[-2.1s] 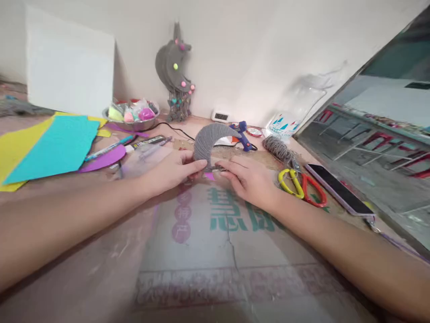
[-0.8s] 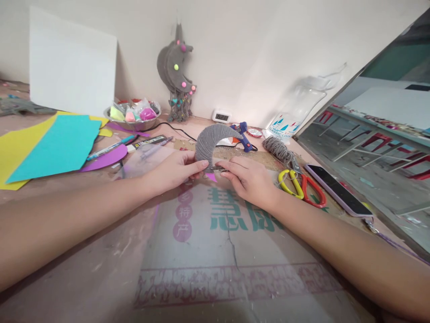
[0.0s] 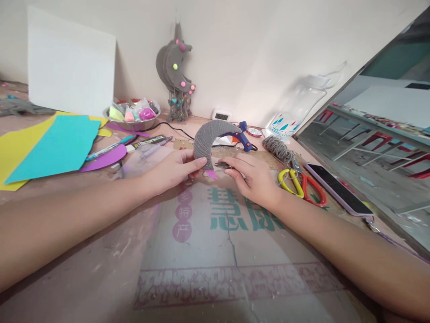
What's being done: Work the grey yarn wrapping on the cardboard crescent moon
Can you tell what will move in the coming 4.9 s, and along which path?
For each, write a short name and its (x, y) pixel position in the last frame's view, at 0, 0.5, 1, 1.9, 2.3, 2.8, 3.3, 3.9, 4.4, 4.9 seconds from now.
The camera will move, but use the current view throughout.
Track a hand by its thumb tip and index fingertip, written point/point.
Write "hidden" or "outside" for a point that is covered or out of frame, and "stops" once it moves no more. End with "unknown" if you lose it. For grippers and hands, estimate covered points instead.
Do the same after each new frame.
small dark thread snips: (224, 166) (224, 169) (237, 162) (230, 169) (225, 164) (221, 166) stops
right hand: (228, 171)/(221, 162) (207, 175)/(212, 170) (226, 160)/(226, 165) (220, 169)/(216, 171) (225, 170)/(219, 159) (224, 172)/(218, 163) (223, 173)/(217, 165) stops

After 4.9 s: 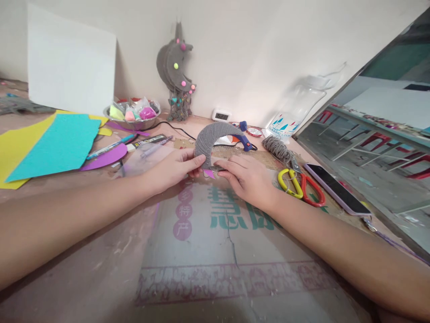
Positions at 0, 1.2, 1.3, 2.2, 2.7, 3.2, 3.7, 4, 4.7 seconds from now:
small dark thread snips: (220, 168) (219, 167) (219, 167) (225, 166) (228, 170) (233, 166) (223, 166) (220, 166) (225, 162)
left hand: (210, 157)/(201, 169) (211, 157)/(201, 169) (211, 158)/(201, 170) (211, 158)/(202, 169) (214, 167)/(207, 174) (213, 164)/(205, 173) (212, 161)/(204, 171) stops
right hand: (220, 173)/(215, 164) (220, 173)/(214, 163) (219, 174)/(215, 164) (221, 173)/(218, 161) (210, 172)/(216, 174) (220, 166)/(216, 167) (221, 171)/(218, 162) (220, 171)/(218, 164) (226, 166)/(221, 161)

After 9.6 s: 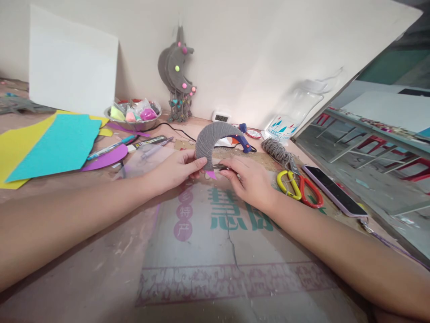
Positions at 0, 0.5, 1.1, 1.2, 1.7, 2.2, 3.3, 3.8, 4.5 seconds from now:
small dark thread snips: (222, 167) (221, 167) (221, 168) (221, 168) (221, 168) (221, 168) (224, 165) (228, 169) (229, 172)
left hand: (210, 160)/(201, 169) (211, 161)/(202, 170) (211, 161)/(202, 170) (211, 161)/(202, 171) (212, 161)/(202, 170) (212, 160)/(203, 170) (211, 160)/(202, 171) (213, 165)/(206, 174) (214, 168)/(202, 178)
right hand: (222, 172)/(220, 166) (221, 172)/(219, 167) (221, 172)/(218, 167) (221, 172)/(218, 167) (222, 172)/(218, 166) (222, 172)/(219, 166) (224, 170)/(220, 164) (212, 174)/(216, 173) (214, 174)/(215, 180)

